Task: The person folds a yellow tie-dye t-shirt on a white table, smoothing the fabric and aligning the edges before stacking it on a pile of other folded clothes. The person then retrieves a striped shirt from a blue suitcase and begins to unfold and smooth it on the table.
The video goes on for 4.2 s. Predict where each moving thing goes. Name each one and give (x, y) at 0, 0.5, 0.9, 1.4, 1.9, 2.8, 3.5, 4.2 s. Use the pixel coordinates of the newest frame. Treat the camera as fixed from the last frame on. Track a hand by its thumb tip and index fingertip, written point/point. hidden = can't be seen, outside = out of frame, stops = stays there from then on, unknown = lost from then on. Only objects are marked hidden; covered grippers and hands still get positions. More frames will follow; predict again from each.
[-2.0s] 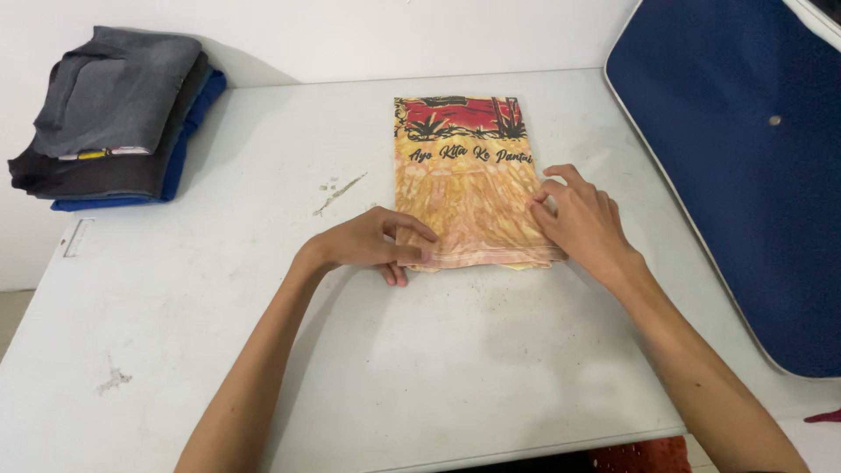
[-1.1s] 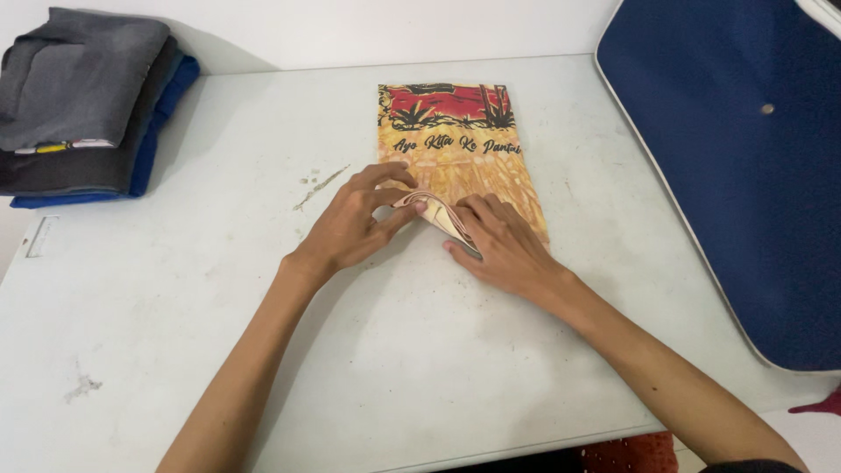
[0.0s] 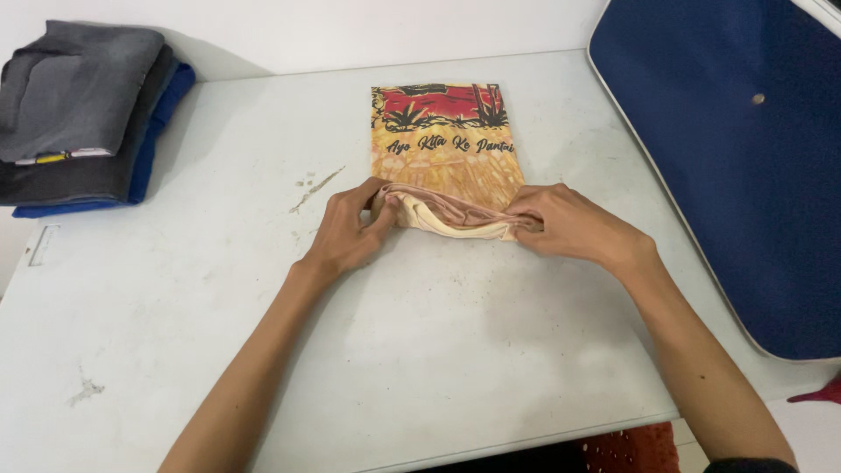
yellow tie-dye t-shirt: (444, 163) (448, 156) (449, 161) (450, 194) (450, 180) (449, 197) stops
left hand: (393, 200)/(390, 189) (383, 189)/(381, 188) (370, 179)/(369, 178) (361, 158)/(371, 173) (395, 142)/(389, 153) (373, 146)/(370, 159) (383, 143)/(371, 164) (377, 167)/(356, 156)
right hand: (518, 234)/(512, 226) (521, 222)/(511, 210) (519, 178)/(509, 168) (520, 170)/(504, 169) (505, 151)/(503, 146) (506, 164)/(510, 158) (493, 145)/(504, 157) (507, 149)/(519, 140)

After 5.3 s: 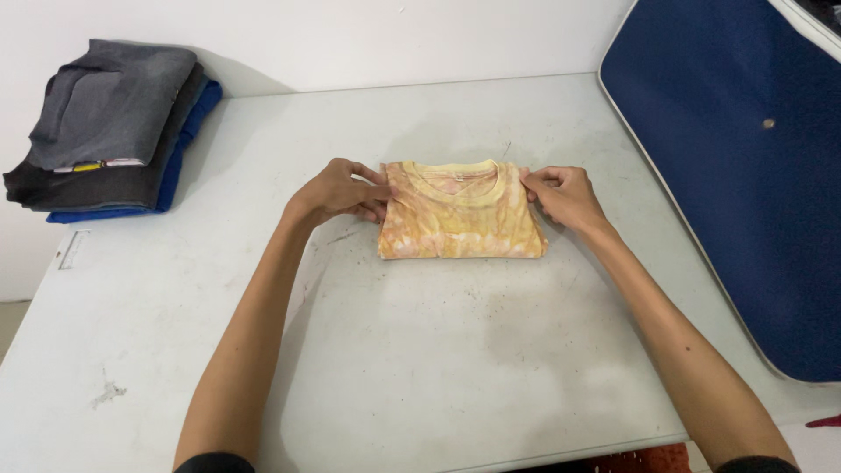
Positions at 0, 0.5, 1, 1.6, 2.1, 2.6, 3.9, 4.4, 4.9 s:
left hand: (392, 189)/(380, 188) (399, 186)/(383, 174) (392, 205)/(377, 186) (385, 204)/(397, 171) (396, 211)/(396, 165) (473, 207)/(434, 168) (377, 196)/(361, 174) (404, 199)/(393, 206) (400, 202)/(405, 183)
right hand: (523, 175)/(527, 195) (518, 171)/(519, 169) (524, 174)/(522, 165) (521, 190)/(511, 164) (521, 202)/(514, 162) (474, 213)/(492, 166) (515, 188)/(537, 162) (527, 194)/(535, 196) (527, 185)/(521, 169)

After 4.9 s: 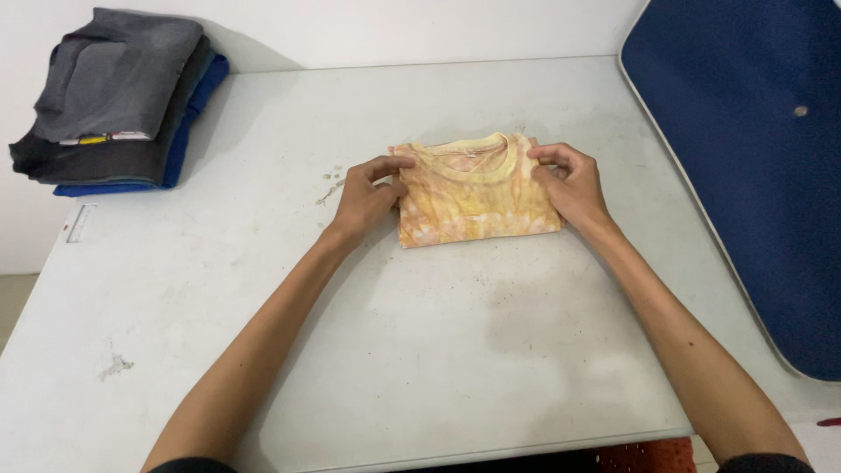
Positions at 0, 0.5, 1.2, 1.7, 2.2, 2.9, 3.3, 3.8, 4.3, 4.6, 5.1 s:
yellow tie-dye t-shirt: (474, 191) (466, 193) (462, 189) (462, 194) (440, 194) (288, 113) (172, 41) (103, 52) (108, 53) (118, 61) (106, 56)
left hand: (404, 185)/(410, 166) (403, 179)/(390, 144) (388, 183)/(372, 154) (407, 200)/(392, 205) (372, 174)/(358, 137) (192, 91)/(193, 57) (99, 62)/(67, 29) (96, 79)/(26, 69) (99, 83)/(34, 68) (101, 84)/(51, 60) (98, 75)/(25, 45)
right hand: (536, 170)/(530, 153) (522, 162)/(531, 126) (509, 180)/(525, 148) (518, 191)/(530, 178) (503, 187)/(502, 138) (350, 91)/(325, 76) outside (159, 0)/outside (163, 6)/outside (152, 17)/outside (155, 15)/outside

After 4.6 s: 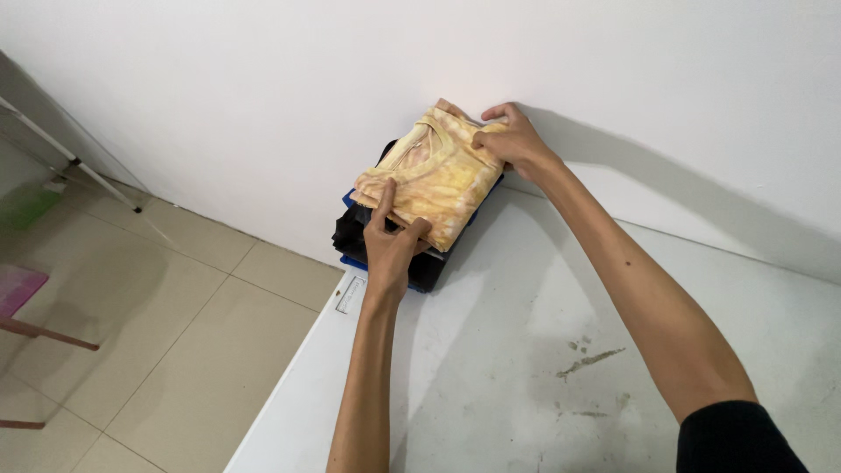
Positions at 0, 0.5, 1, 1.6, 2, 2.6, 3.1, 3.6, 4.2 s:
left hand: (427, 219)/(393, 179) (433, 217)/(385, 170) (422, 223)/(362, 184) (432, 221)/(386, 181) (435, 229)/(423, 195) (567, 341)/(560, 301) (733, 459)/(732, 403) outside unknown
right hand: (478, 145)/(486, 121) (478, 140)/(462, 116) (466, 139)/(457, 127) (453, 148)/(452, 130) (513, 212)/(530, 177) (672, 352)/(677, 309) outside outside unknown

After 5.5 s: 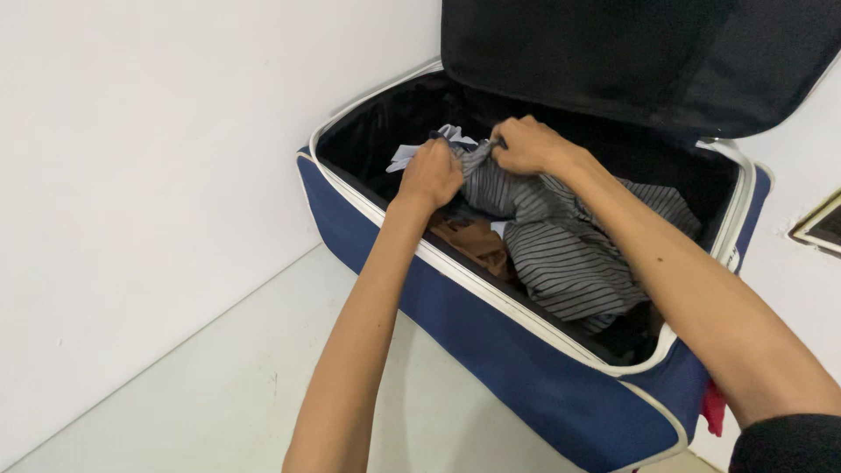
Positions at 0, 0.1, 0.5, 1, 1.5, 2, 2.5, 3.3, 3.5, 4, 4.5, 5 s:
gray striped polo shirt: (565, 234) (565, 228) (542, 215) (519, 193) (507, 183) (453, 141) (146, 298) outside outside outside outside outside
left hand: (452, 156)/(446, 157) (458, 155)/(449, 145) (420, 124)/(413, 124) (419, 120)/(404, 121) (430, 140)/(422, 136) (354, 125)/(340, 107) outside outside outside outside outside outside
right hand: (499, 153)/(497, 143) (492, 125)/(486, 122) (456, 152)/(480, 116) (510, 131)/(503, 137) (506, 161)/(514, 150) (497, 88)/(485, 67) unknown

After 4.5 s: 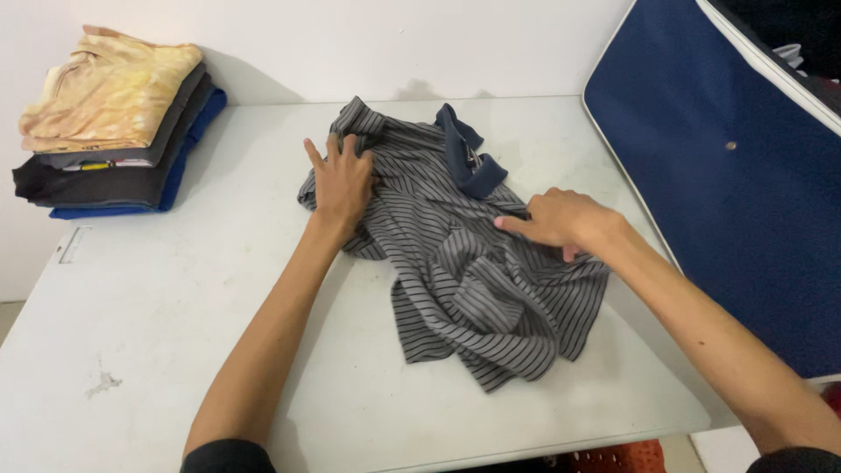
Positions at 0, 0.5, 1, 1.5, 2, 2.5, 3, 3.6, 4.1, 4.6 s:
gray striped polo shirt: (453, 243) (462, 245) (487, 243) (473, 215) (486, 223) (474, 235) (473, 234) (466, 230) (468, 232) (481, 228)
left hand: (372, 179)/(367, 163) (400, 216)/(403, 193) (408, 233)/(370, 249) (356, 158)/(359, 170) (422, 213)/(396, 174) (329, 176)/(310, 179) (384, 193)/(354, 198) (353, 220)/(331, 161) (407, 200)/(357, 164) (424, 240)/(415, 221)
right hand: (502, 223)/(552, 239) (497, 165)/(503, 168) (577, 154)/(603, 152) (567, 201)/(604, 158) (511, 207)/(522, 175) (546, 238)/(587, 238) (503, 208)/(508, 189) (514, 200)/(538, 169) (511, 204)/(528, 172) (437, 254)/(441, 243)

